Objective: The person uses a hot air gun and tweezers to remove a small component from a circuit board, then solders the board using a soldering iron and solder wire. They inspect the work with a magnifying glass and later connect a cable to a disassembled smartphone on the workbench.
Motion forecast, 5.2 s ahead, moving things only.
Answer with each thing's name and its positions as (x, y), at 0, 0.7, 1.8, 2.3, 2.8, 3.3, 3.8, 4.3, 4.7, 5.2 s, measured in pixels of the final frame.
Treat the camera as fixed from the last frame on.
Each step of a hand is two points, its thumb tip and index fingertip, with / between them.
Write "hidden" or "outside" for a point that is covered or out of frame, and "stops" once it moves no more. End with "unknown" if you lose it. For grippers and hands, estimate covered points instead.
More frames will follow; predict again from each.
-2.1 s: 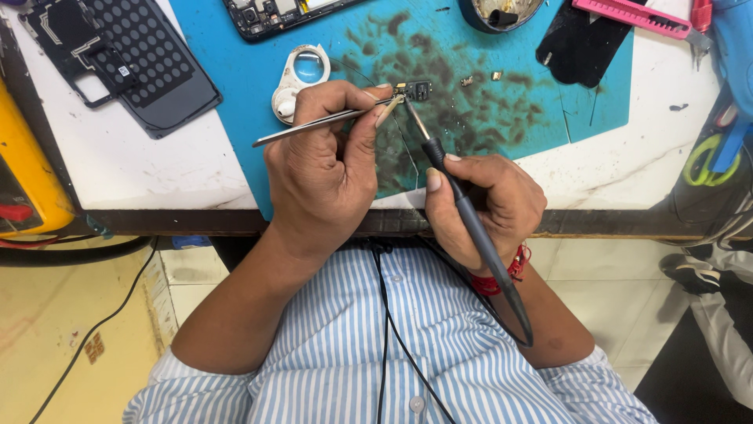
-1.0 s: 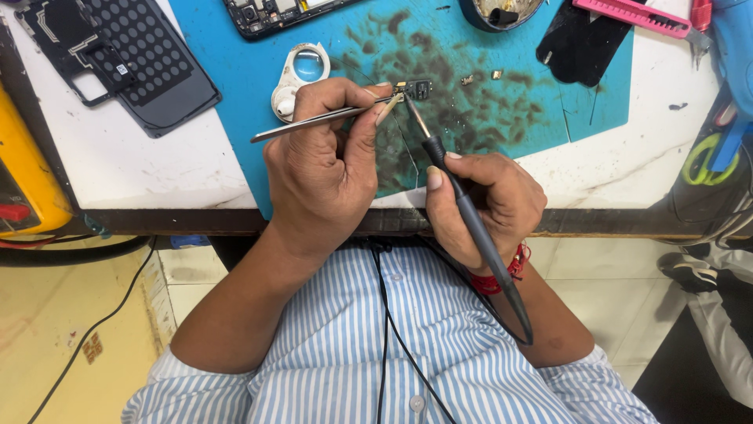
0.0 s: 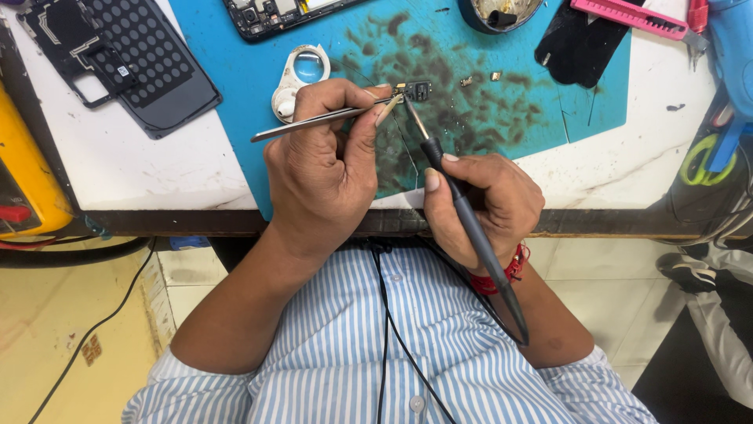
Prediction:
grey-handled soldering iron: (462, 205) (463, 204) (504, 216) (491, 215) (497, 220) (497, 220) (504, 220) (510, 219) (497, 212) (502, 210)
right hand: (437, 169)/(452, 161) (436, 169)/(451, 161) (483, 177)/(500, 173) (466, 181)/(480, 175) (473, 188)/(484, 181) (473, 183)/(487, 178) (478, 186)/(492, 180) (483, 181)/(500, 174) (470, 176)/(488, 167) (477, 171)/(494, 164)

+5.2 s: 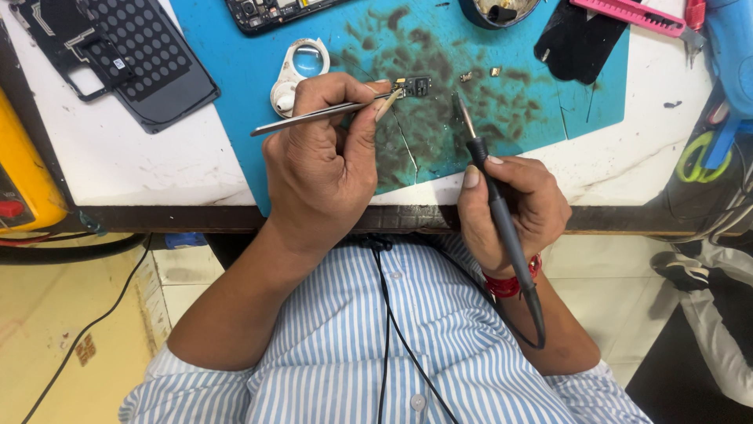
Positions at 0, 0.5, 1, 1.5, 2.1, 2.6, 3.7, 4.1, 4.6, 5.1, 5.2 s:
right hand: (475, 169)/(492, 162) (476, 167)/(493, 161) (482, 167)/(498, 162) (485, 164)/(503, 158) (485, 164)/(503, 158) (482, 163)/(497, 157) (477, 165)/(492, 158) (476, 162)/(491, 155) (474, 163)/(486, 156) (466, 171)/(484, 160) (457, 174)/(475, 162)

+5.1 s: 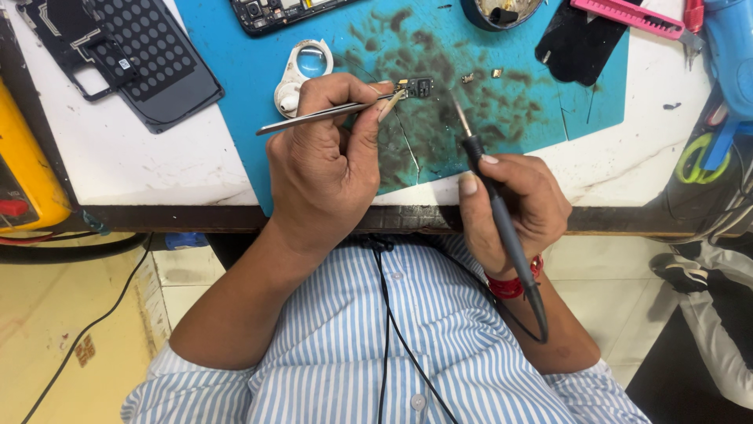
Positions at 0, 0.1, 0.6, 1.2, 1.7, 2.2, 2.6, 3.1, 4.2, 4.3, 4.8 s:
grey-handled soldering iron: (498, 205) (490, 208) (463, 201) stops
right hand: (470, 172)/(488, 161) (461, 175)/(480, 162) (435, 168)/(451, 160) stops

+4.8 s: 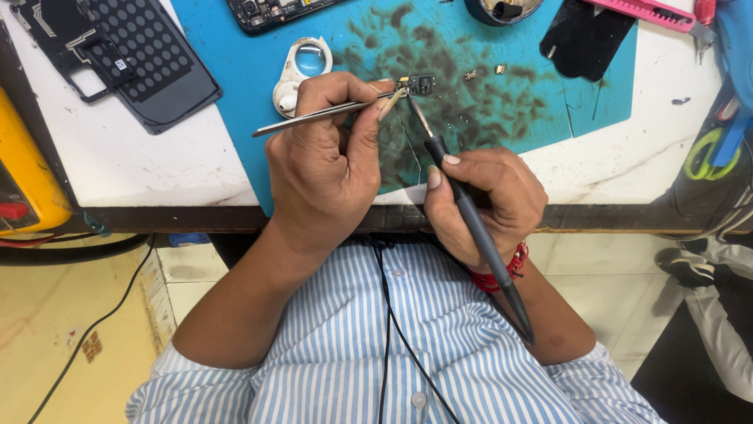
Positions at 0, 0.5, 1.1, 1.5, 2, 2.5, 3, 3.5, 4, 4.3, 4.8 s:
grey-handled soldering iron: (466, 204) (465, 203) (464, 202) (465, 201) (465, 202) (466, 202) (465, 202) (467, 205) (466, 202) (467, 200) (498, 203)
right hand: (436, 169)/(451, 163) (436, 168)/(450, 161) (435, 169)/(449, 160) (435, 167)/(450, 161) (435, 168)/(448, 163) (437, 169)/(449, 162) (437, 169)/(449, 161) (438, 170)/(450, 165) (437, 168)/(450, 162) (437, 168)/(452, 162) (460, 156)/(480, 128)

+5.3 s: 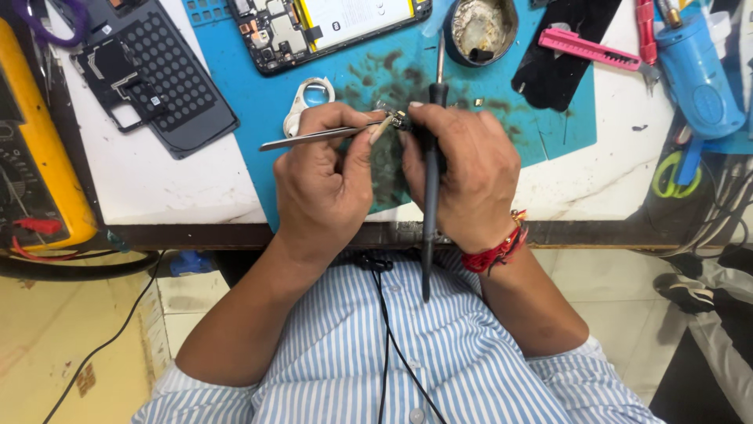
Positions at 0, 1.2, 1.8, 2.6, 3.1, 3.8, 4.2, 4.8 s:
grey-handled soldering iron: (433, 165) (479, 199) stops
small circuit board: (397, 117) (397, 100) stops
right hand: (407, 137)/(417, 105) (435, 164)/(453, 155) (432, 165)/(445, 157) stops

